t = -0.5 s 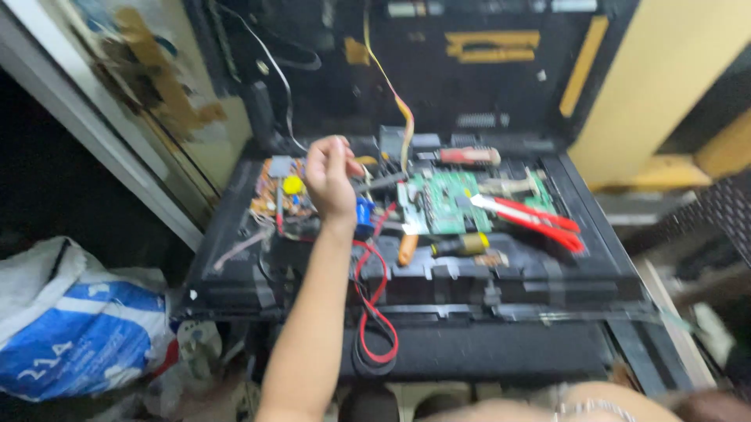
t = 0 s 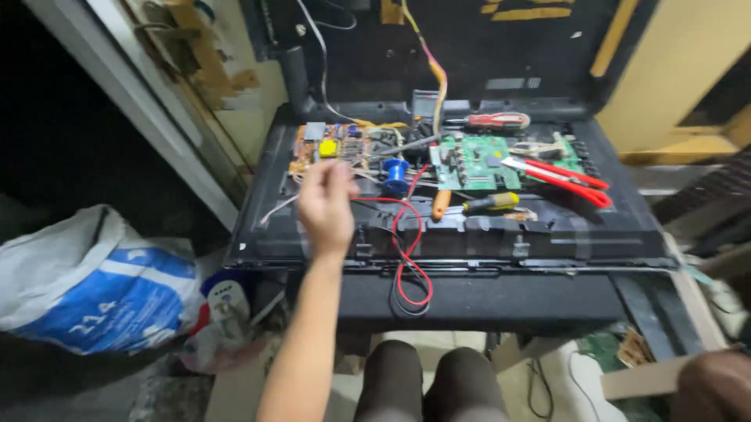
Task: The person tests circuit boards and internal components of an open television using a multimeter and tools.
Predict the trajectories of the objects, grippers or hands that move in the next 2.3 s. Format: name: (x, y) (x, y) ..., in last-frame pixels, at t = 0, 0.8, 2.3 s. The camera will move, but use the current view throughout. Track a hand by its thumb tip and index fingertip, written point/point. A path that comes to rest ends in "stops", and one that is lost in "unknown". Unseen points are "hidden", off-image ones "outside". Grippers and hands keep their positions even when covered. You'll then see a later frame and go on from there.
red multimeter probe with lead: (424, 171) hidden (366, 187)
black multimeter probe with lead: (413, 144) hidden (353, 172)
left hand: (340, 170)/(345, 171) (325, 167)/(319, 161) (350, 200)/(343, 179)
right hand: (501, 416)/(489, 401) (407, 152)/(402, 149) (369, 187)/(358, 169)

